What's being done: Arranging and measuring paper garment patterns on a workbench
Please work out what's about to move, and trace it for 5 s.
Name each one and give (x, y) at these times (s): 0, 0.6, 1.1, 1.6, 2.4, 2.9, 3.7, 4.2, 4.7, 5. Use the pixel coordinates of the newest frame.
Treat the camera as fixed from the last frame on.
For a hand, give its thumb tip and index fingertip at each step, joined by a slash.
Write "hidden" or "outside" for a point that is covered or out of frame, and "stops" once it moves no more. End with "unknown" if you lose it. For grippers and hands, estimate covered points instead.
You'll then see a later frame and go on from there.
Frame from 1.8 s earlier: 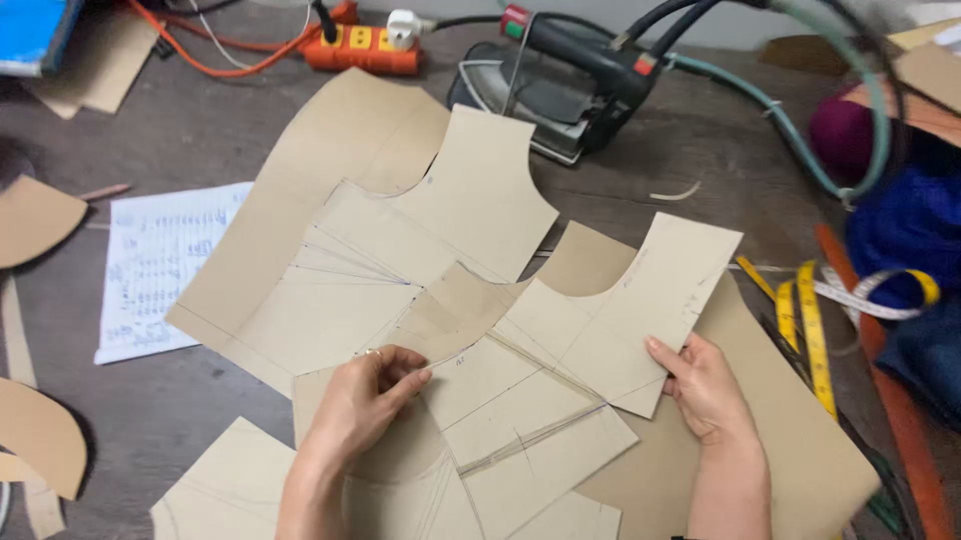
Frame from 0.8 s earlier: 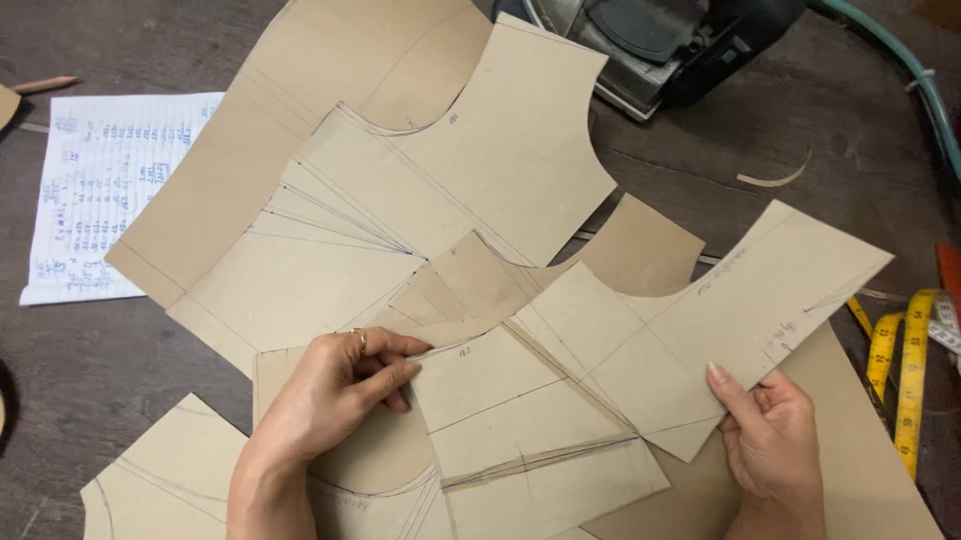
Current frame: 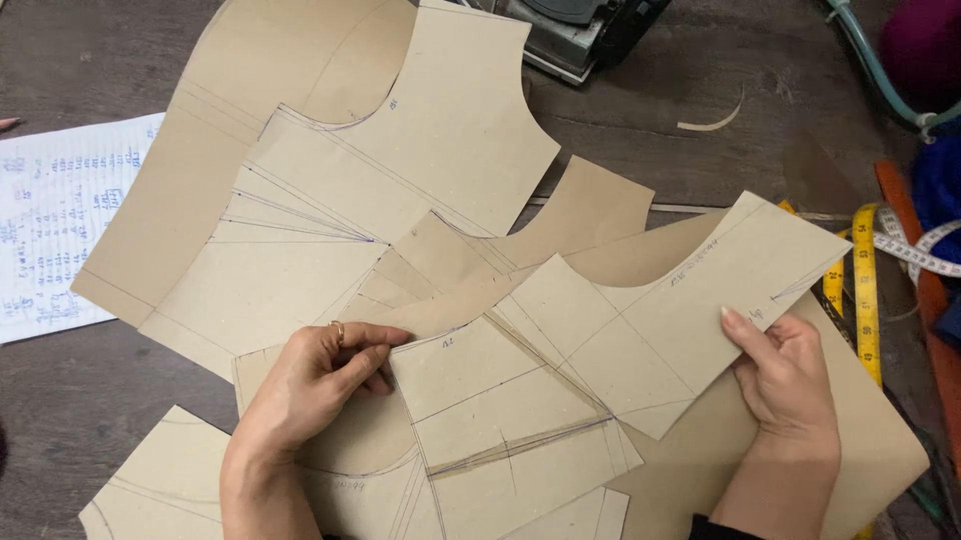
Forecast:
cream bodice pattern with taped darts: (571, 387) (566, 399) (563, 413) (557, 416) (561, 413) (565, 419) (569, 431) (577, 431) stops
left hand: (374, 350)/(409, 341) (403, 370)/(413, 355) (401, 361)/(413, 356) (386, 345)/(409, 338) (396, 372)/(401, 360) (393, 362)/(398, 357) (423, 360)/(434, 357) (445, 388)/(453, 367) (428, 377)/(445, 361) (436, 411)/(458, 390)
right hand: (729, 316)/(721, 295) (721, 318)/(714, 295) (743, 302)/(752, 277) (730, 303)/(737, 284) (736, 293)/(751, 272) (814, 277)/(862, 263) (590, 338)/(587, 332) stops

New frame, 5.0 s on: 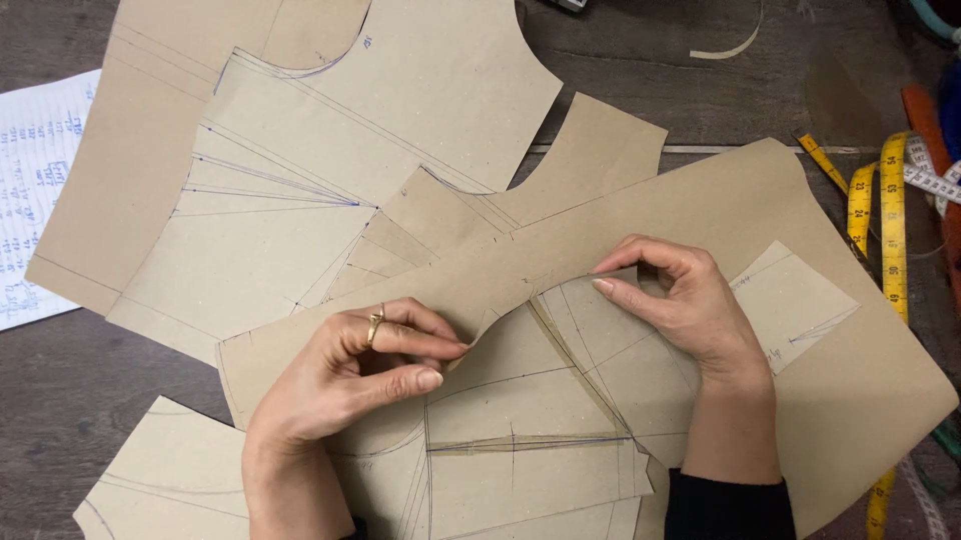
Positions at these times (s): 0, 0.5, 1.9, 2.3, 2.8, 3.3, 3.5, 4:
left hand: (438, 381)/(461, 356) (445, 387)/(465, 357) (413, 320)/(413, 325) (412, 319)/(411, 324) (413, 317)/(414, 324) (412, 315)/(414, 323) (411, 314)/(416, 322) (431, 332)/(431, 322)

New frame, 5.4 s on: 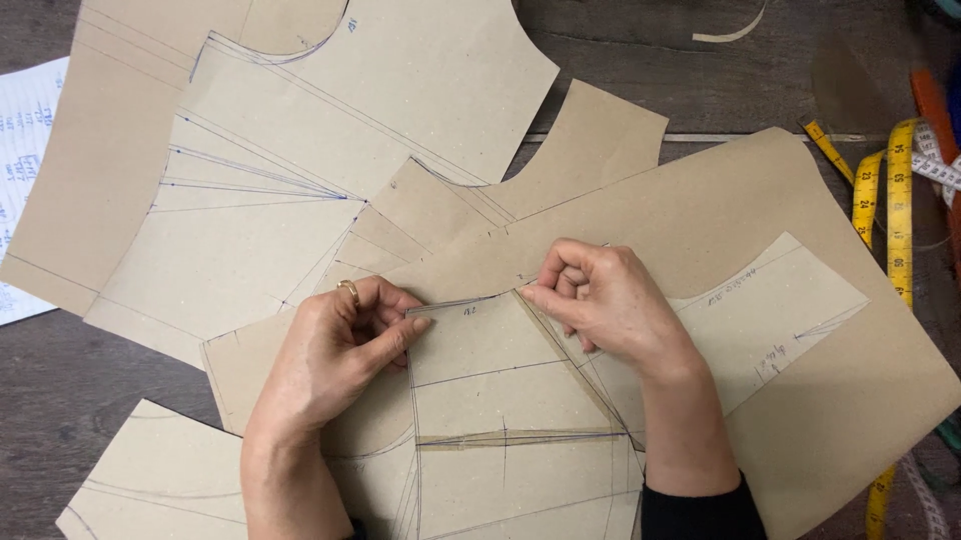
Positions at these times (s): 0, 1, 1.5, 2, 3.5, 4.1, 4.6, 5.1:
cream bodice pattern with taped darts: (592, 387) (588, 387) (585, 387) (584, 386) (604, 410) (625, 410) outside outside
left hand: (424, 320)/(421, 322) (422, 317)/(416, 321) (422, 316)/(416, 320) (419, 316)/(416, 320) (388, 270)/(390, 338) (407, 286)/(394, 273) unknown
right hand: (523, 291)/(555, 304) (524, 293)/(552, 309) (524, 293)/(551, 309) (521, 289)/(550, 307) (753, 488)/(753, 501) (756, 485)/(782, 532) (742, 480)/(782, 519) (747, 452)/(755, 485)

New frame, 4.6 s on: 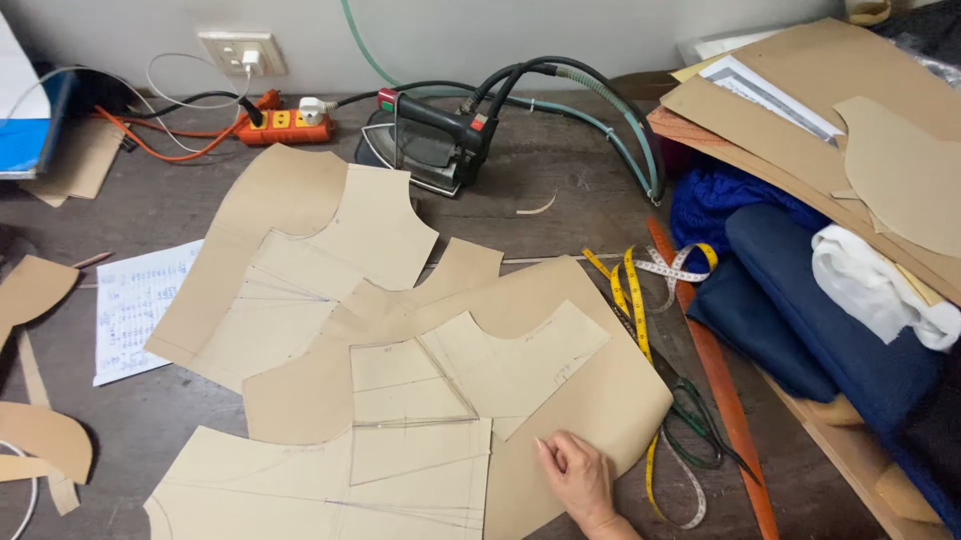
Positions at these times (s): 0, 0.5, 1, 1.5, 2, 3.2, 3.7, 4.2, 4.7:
cream bodice pattern with taped darts: (456, 387) (456, 387) (456, 387) (460, 375) (462, 352) (513, 355) (451, 372) (159, 329) (174, 319)
right hand: (539, 441)/(561, 462) (545, 427)/(552, 448) (527, 425)/(515, 417) (528, 420)/(516, 416) (538, 400)/(525, 381) (552, 379)/(553, 360) (506, 410)/(501, 386) (517, 427)/(509, 422) (497, 443)/(487, 442)

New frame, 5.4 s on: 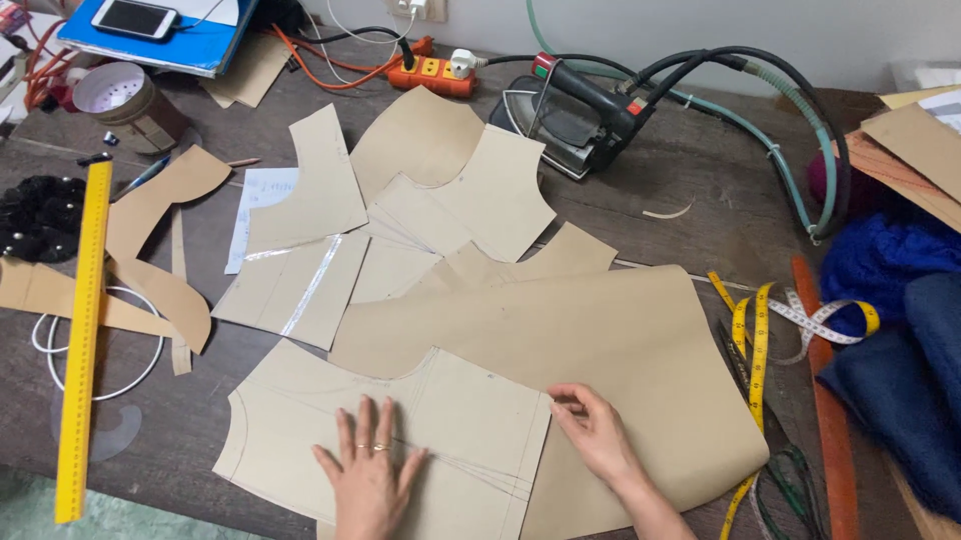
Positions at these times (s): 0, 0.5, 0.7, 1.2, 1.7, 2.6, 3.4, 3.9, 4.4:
cream bodice pattern with long narrow dart: (387, 442) (387, 442) (379, 446) (387, 440) (471, 310) (479, 352) (515, 360) (535, 365) (533, 365)
large brown paper sheet: (571, 368) (571, 368) (571, 368) (571, 368) (571, 368) (604, 384) (580, 392) (656, 393) (691, 396)
left hand: (425, 452)/(385, 400) (436, 454)/(397, 407) (434, 454)/(395, 408) (412, 453)/(384, 416) (426, 457)/(375, 413) (392, 423)/(384, 395) unknown
right hand: (555, 405)/(549, 396) (538, 397)/(535, 389) (522, 390)/(525, 393) (517, 408)/(509, 394) (567, 408)/(567, 391) (750, 419)/(753, 402) (729, 459)/(732, 431) (774, 432)/(802, 397) (579, 412)/(601, 368)

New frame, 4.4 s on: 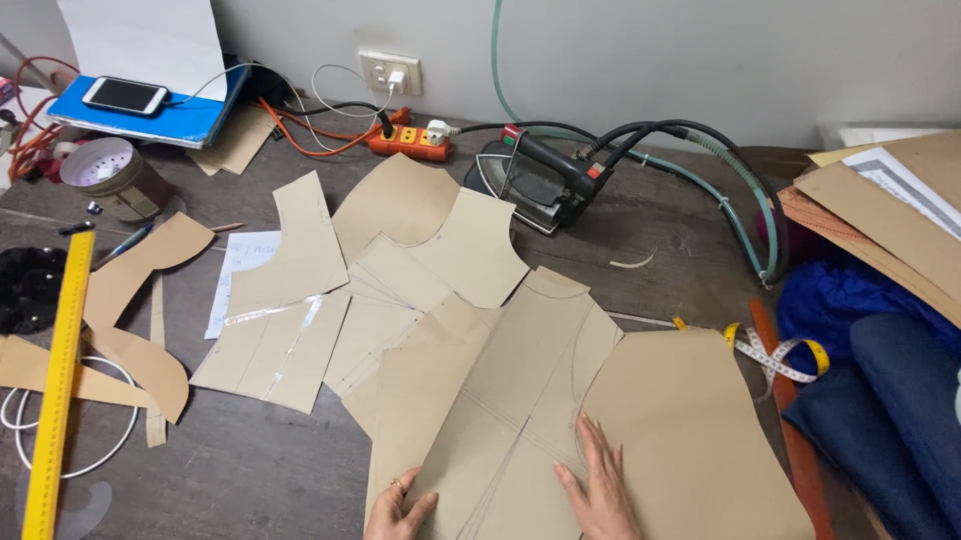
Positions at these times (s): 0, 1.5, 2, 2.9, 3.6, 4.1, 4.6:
cream bodice pattern with long narrow dart: (514, 420) (500, 448) (631, 427) stops
brown bodice pattern: (435, 345) (435, 345) (488, 318) (528, 354) (490, 402) (476, 428) (476, 427)
left hand: (434, 492)/(434, 468) (410, 385)/(425, 378) (441, 331)/(435, 331) (418, 348)/(414, 336) (419, 440)/(423, 414) (284, 410)/(276, 393) (161, 394)/(161, 376)
right hand: (561, 466)/(580, 420) (572, 450)/(601, 427) (562, 446)/(594, 425) (637, 429)/(605, 404) (579, 423)/(580, 404) (546, 437)/(549, 421) (545, 437)/(546, 421)

